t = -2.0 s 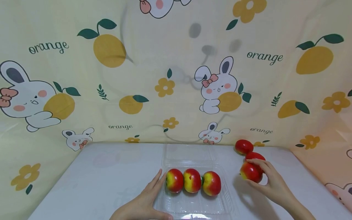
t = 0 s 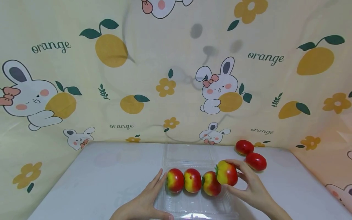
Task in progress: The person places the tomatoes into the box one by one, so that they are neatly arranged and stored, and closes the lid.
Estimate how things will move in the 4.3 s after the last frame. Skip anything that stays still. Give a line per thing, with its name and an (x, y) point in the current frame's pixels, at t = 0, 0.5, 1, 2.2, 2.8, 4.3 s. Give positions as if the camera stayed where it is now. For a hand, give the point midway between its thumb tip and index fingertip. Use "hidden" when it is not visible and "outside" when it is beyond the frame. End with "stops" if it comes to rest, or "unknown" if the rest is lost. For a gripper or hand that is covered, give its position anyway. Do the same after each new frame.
red and yellow tomato: (227, 174) (214, 177) (205, 180) (184, 194) (180, 196) (175, 200)
right hand: (226, 172) (216, 174) (207, 178) (187, 192) (184, 191) (176, 194)

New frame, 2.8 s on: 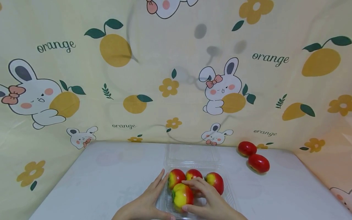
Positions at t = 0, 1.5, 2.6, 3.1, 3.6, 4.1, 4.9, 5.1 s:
right hand: (186, 192) (179, 195) (181, 196) (188, 195) (200, 185) (209, 178) (222, 172) (225, 171)

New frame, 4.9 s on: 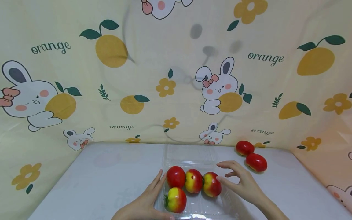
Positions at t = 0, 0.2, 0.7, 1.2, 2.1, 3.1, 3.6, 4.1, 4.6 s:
right hand: (220, 171) (222, 170) (229, 167) (233, 165) (242, 163) (250, 161) stops

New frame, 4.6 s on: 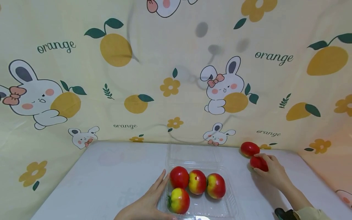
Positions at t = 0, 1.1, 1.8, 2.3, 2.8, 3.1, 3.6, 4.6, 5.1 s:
red and yellow tomato: (260, 164) (256, 163) (251, 164) (245, 166) (241, 168) (237, 169) (230, 171) (220, 182) (214, 188)
right hand: (258, 163) (253, 163) (249, 165) (243, 167) (240, 169) (236, 170) (231, 171) (223, 179) (218, 186)

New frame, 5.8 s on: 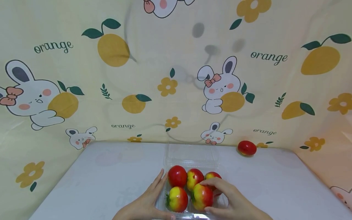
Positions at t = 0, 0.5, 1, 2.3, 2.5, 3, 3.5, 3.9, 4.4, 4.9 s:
right hand: (206, 195) (202, 197) (202, 195) (205, 197) (207, 193) (213, 186) (218, 181) (224, 176) (229, 171) (234, 165)

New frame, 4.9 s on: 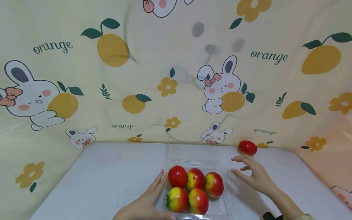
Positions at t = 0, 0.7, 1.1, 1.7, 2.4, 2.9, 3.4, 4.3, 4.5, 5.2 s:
right hand: (234, 166) (238, 158) (241, 156) (244, 152) (244, 149) (242, 149) (243, 146) (245, 148) stops

